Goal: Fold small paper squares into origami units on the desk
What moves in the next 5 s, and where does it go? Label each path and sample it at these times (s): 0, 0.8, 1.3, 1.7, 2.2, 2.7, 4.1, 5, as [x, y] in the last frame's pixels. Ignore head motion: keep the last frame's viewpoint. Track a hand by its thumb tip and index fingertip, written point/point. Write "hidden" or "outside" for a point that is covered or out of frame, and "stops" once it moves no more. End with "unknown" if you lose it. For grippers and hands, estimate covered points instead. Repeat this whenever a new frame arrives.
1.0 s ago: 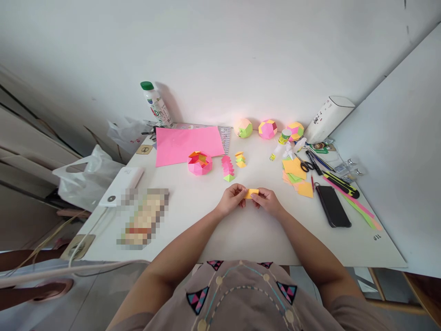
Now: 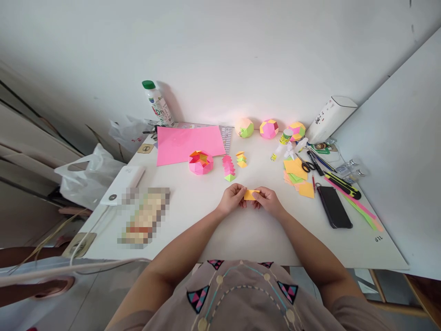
left hand: [248, 186]/[245, 192] [252, 196]/[250, 188] stops

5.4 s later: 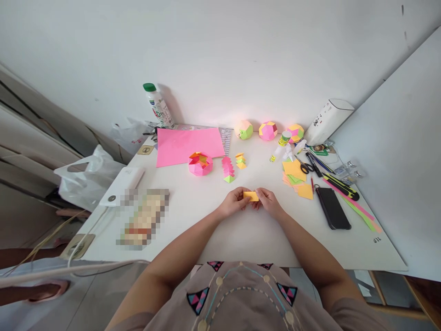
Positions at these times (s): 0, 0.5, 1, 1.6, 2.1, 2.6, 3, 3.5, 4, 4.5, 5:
left hand: [251, 197]/[251, 195] [249, 192]/[247, 188] [251, 193]/[248, 192] [247, 188]/[246, 197] [249, 193]/[249, 196] [248, 190]/[248, 196] [249, 194]/[249, 196] [248, 198]/[250, 196] [249, 198]/[250, 194] [249, 194]/[248, 191] [247, 191]/[247, 187]

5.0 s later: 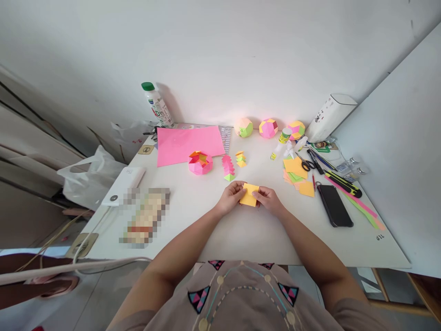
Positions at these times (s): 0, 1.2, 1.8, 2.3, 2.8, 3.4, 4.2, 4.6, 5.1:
right hand: [253, 194]/[254, 198] [255, 192]/[255, 190] stops

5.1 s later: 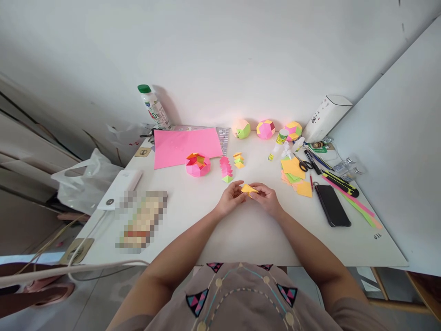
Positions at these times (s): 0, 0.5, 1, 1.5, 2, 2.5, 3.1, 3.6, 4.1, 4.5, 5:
left hand: [247, 194]/[244, 183] [246, 191]/[245, 183] [246, 192]/[245, 185] [243, 187]/[243, 189] [243, 187]/[246, 193] [248, 193]/[247, 194] [250, 196]/[248, 198] [249, 197]/[243, 202] [248, 192]/[240, 198] [246, 190]/[243, 193] [246, 192]/[246, 191]

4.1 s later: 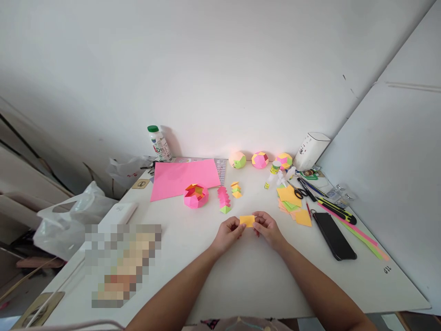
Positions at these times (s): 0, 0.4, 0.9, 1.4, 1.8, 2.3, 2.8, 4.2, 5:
left hand: [246, 223]/[238, 231] [244, 221]/[241, 225] [244, 224]/[244, 221] [243, 221]/[246, 221] [241, 220]/[240, 218] [243, 220]/[243, 221] [247, 227]/[247, 229] [248, 228]/[245, 233] [248, 228]/[245, 234]
right hand: [254, 224]/[253, 216] [253, 224]/[250, 218] [255, 220]/[249, 218] [252, 224]/[252, 219] [252, 228]/[251, 227] [249, 229]/[247, 229] [251, 226]/[250, 224] [249, 226]/[250, 229] [250, 225]/[250, 229]

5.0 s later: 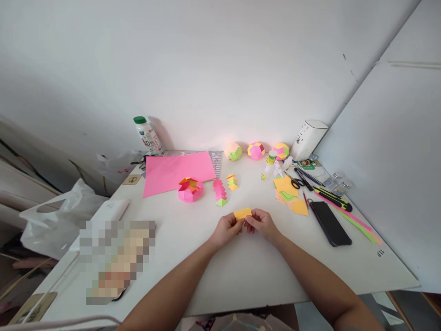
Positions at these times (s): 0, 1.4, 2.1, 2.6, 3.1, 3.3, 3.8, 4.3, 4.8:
small orange paper square: [243, 214] [244, 213] [245, 210] [242, 210] [249, 214] [248, 221] [246, 226] [246, 225] [248, 222]
left hand: [246, 219]/[242, 225] [248, 218]/[244, 224] [243, 215]/[237, 215] [241, 213]/[236, 213] [244, 215]/[248, 216] [244, 217]/[249, 220] [243, 216]/[248, 215] [242, 218]/[242, 212] [246, 221]/[248, 212]
right hand: [247, 216]/[247, 220] [248, 219]/[250, 221] [249, 217]/[251, 219] [254, 212]/[256, 215] [250, 214]/[248, 215] [249, 215]/[249, 219] [246, 220]/[247, 224] [247, 220]/[248, 223] [249, 218]/[247, 219]

